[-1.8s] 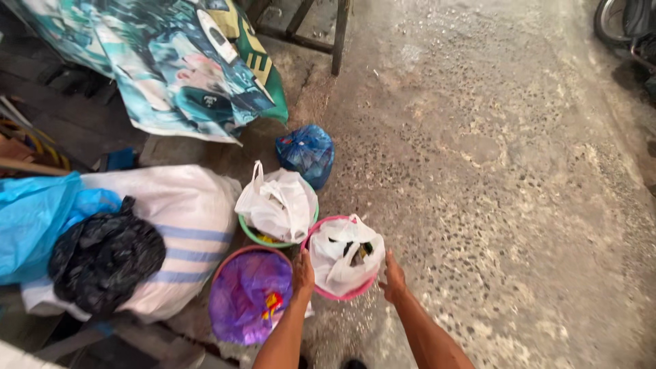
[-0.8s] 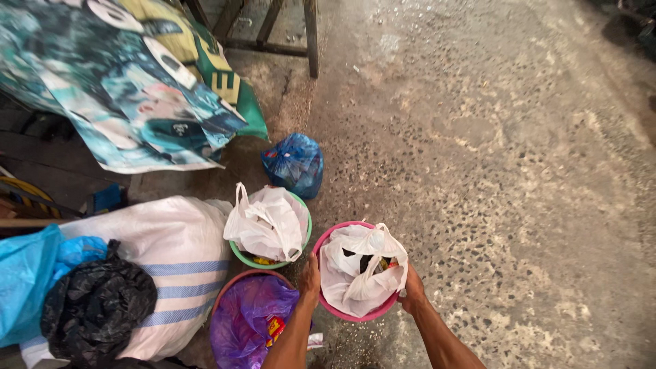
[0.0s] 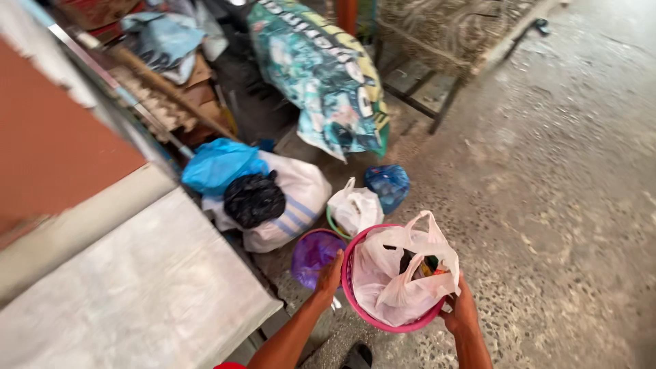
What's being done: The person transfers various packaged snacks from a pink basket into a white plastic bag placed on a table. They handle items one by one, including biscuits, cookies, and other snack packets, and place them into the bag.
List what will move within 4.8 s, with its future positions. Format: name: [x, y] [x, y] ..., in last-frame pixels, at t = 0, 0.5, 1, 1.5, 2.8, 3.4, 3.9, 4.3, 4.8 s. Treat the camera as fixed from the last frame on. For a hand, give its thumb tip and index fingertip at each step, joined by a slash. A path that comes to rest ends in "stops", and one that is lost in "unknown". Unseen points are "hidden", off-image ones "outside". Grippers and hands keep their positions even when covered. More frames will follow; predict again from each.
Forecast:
pink plastic basket: [395, 279] [297, 311] [189, 341] [186, 329] [190, 320] stops
white plastic bag: [404, 271] [301, 297] [180, 331] [174, 323] [143, 319] [137, 326] [67, 354] outside outside
left hand: [339, 250]/[343, 262] [229, 320]/[253, 337] outside outside [123, 315]/[124, 306] [106, 313]/[116, 315] [33, 328]/[50, 324] outside outside
right hand: [460, 270]/[446, 269] [364, 268]/[353, 265] [238, 277]/[239, 280] [222, 269]/[226, 279] [183, 318]/[202, 289] [193, 306]/[199, 300] [135, 294]/[133, 292] outside outside

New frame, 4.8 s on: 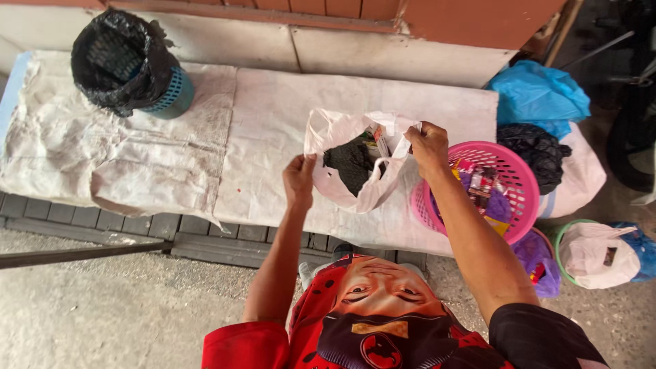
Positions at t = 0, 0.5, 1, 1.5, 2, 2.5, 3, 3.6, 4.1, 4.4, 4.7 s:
white plastic bag: [356, 161] [341, 173] [355, 167] [360, 171] [367, 161] [371, 159] [380, 161] [372, 161] [374, 150] [376, 162] [377, 157]
left hand: [312, 155]/[316, 156] [310, 185]/[310, 183] [338, 170]/[323, 143] [340, 156]/[342, 149] [340, 130]/[345, 132] [354, 143]/[348, 149] [347, 129]/[349, 138] [336, 163]/[314, 157] [322, 154]/[327, 151] [324, 165]/[337, 165] [334, 143]/[332, 135]
right hand: [406, 129]/[403, 131] [377, 160]/[389, 152] [359, 170]/[395, 152] [359, 177]/[378, 168] [409, 147]/[409, 145] [390, 163]/[421, 153] [437, 153]/[432, 153] [395, 181]/[410, 185] [426, 169]/[425, 162] [428, 181]/[421, 173] [426, 186]/[441, 186]

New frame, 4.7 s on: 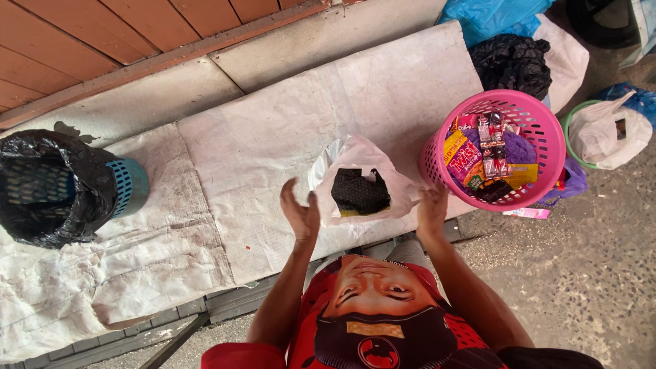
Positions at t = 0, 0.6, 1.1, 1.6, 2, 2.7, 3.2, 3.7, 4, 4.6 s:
white plastic bag: [362, 184] [361, 188] [361, 178] [357, 182] [353, 183] [357, 180] [367, 175] [343, 183] stops
left hand: [312, 191]/[306, 181] [328, 166]/[337, 164] [335, 155]/[336, 150] [315, 195]/[323, 171] [327, 174]/[320, 147] [333, 153]/[312, 135] [327, 187]/[331, 171] [380, 178]/[374, 163] [441, 157]/[447, 161] [446, 159]/[447, 166]
right hand: [421, 186]/[437, 177] [394, 164]/[386, 162] [409, 138]/[405, 135] [399, 170]/[397, 153] [386, 167]/[392, 145] [389, 160]/[401, 137] [418, 157]/[421, 136] [492, 151]/[485, 153] [511, 151]/[506, 159] [486, 159]/[478, 160]

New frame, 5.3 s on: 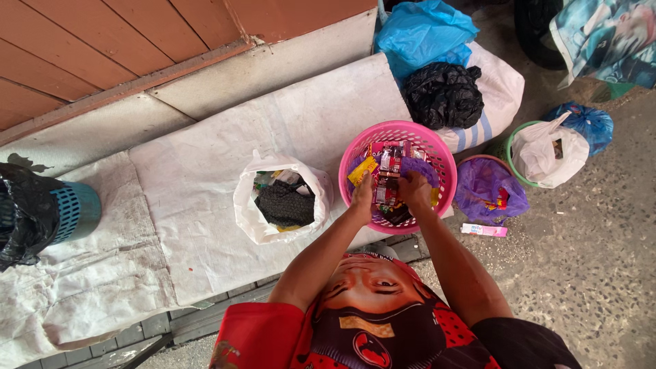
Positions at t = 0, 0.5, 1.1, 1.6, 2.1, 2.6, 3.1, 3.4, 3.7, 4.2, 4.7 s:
white plastic bag: [282, 198] [282, 198] [282, 198] [282, 198] [282, 198] [282, 198] [282, 198] [282, 198] [282, 198] [282, 198] [269, 205]
red and black sachet strip: [388, 174] [387, 176] [321, 196] [289, 218] [273, 196] [284, 196] stops
yellow and purple Twist snack packet: [369, 180] [369, 180] [369, 180] [369, 180] [369, 180] [369, 180] [375, 188] [383, 185] [388, 175] [332, 187] [287, 216]
left hand: [364, 172]/[373, 178] [363, 171]/[374, 177] [285, 211]/[310, 207] [260, 231]/[280, 225] [261, 214]/[280, 209] [352, 182]/[366, 194] [357, 182]/[373, 185] [358, 176]/[371, 180] [354, 171]/[367, 176] [294, 200]/[314, 195] [252, 244]/[244, 237]
right hand: [400, 177]/[406, 172] [394, 186]/[399, 177] [328, 205]/[326, 189] [287, 224]/[289, 215] [324, 186]/[324, 178] [401, 181]/[399, 182] [397, 187]/[394, 181] [400, 184]/[401, 177] [403, 178]/[404, 168] [348, 186]/[348, 174] [297, 215]/[297, 205]

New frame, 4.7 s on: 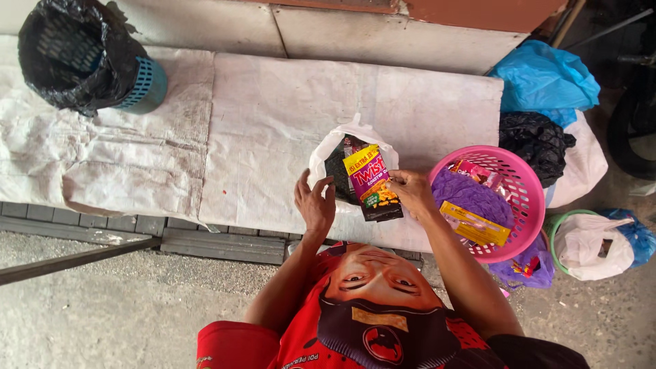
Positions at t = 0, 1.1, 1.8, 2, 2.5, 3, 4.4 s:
yellow and purple Twist snack packet: [372, 182] [356, 169] stops
purple plastic bag with yellow wrapper: [472, 207] [472, 207] [462, 203] [463, 202] [463, 203] [463, 208] [494, 194]
left hand: [334, 190]/[331, 180] [370, 190]/[364, 174] [448, 188]/[448, 201] [449, 187]/[450, 200] [447, 183]/[446, 190] [446, 183]/[442, 185] [476, 179]/[454, 150]
right hand: [388, 185]/[389, 177] [415, 176]/[414, 171] [491, 217]/[489, 206] [479, 217]/[488, 211] [487, 210]/[499, 191] [482, 212]/[489, 200] [528, 202]/[535, 191]

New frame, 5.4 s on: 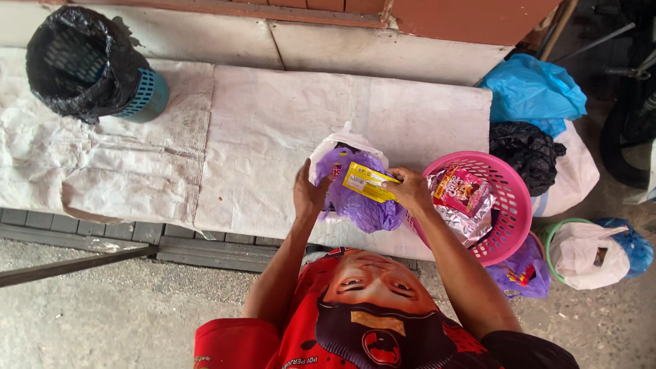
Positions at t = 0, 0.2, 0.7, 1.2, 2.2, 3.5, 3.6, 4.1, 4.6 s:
white plastic bag: [343, 169] [343, 169] [355, 179] stops
purple plastic bag with yellow wrapper: [361, 188] [359, 185] [345, 184] [352, 184] [364, 182] stops
pink Choco Chips packet: [459, 189] [459, 189] [459, 189] [459, 189] [459, 189] [483, 192] [484, 194] [454, 188] [360, 184]
left hand: [330, 179]/[306, 161] [315, 185]/[292, 171] [315, 191]/[306, 181] [346, 199]/[346, 183] [374, 186]/[373, 176] [470, 189]/[456, 176] [470, 192]/[457, 174] [436, 189]/[434, 168] [341, 188]/[338, 173]
right hand: [384, 184]/[389, 172] [382, 182]/[386, 171] [359, 180]/[364, 171] [383, 191]/[403, 171] [418, 188]/[420, 186] [494, 201]/[495, 198] [494, 205]/[494, 202] [476, 196]/[475, 188] [399, 193]/[402, 183]

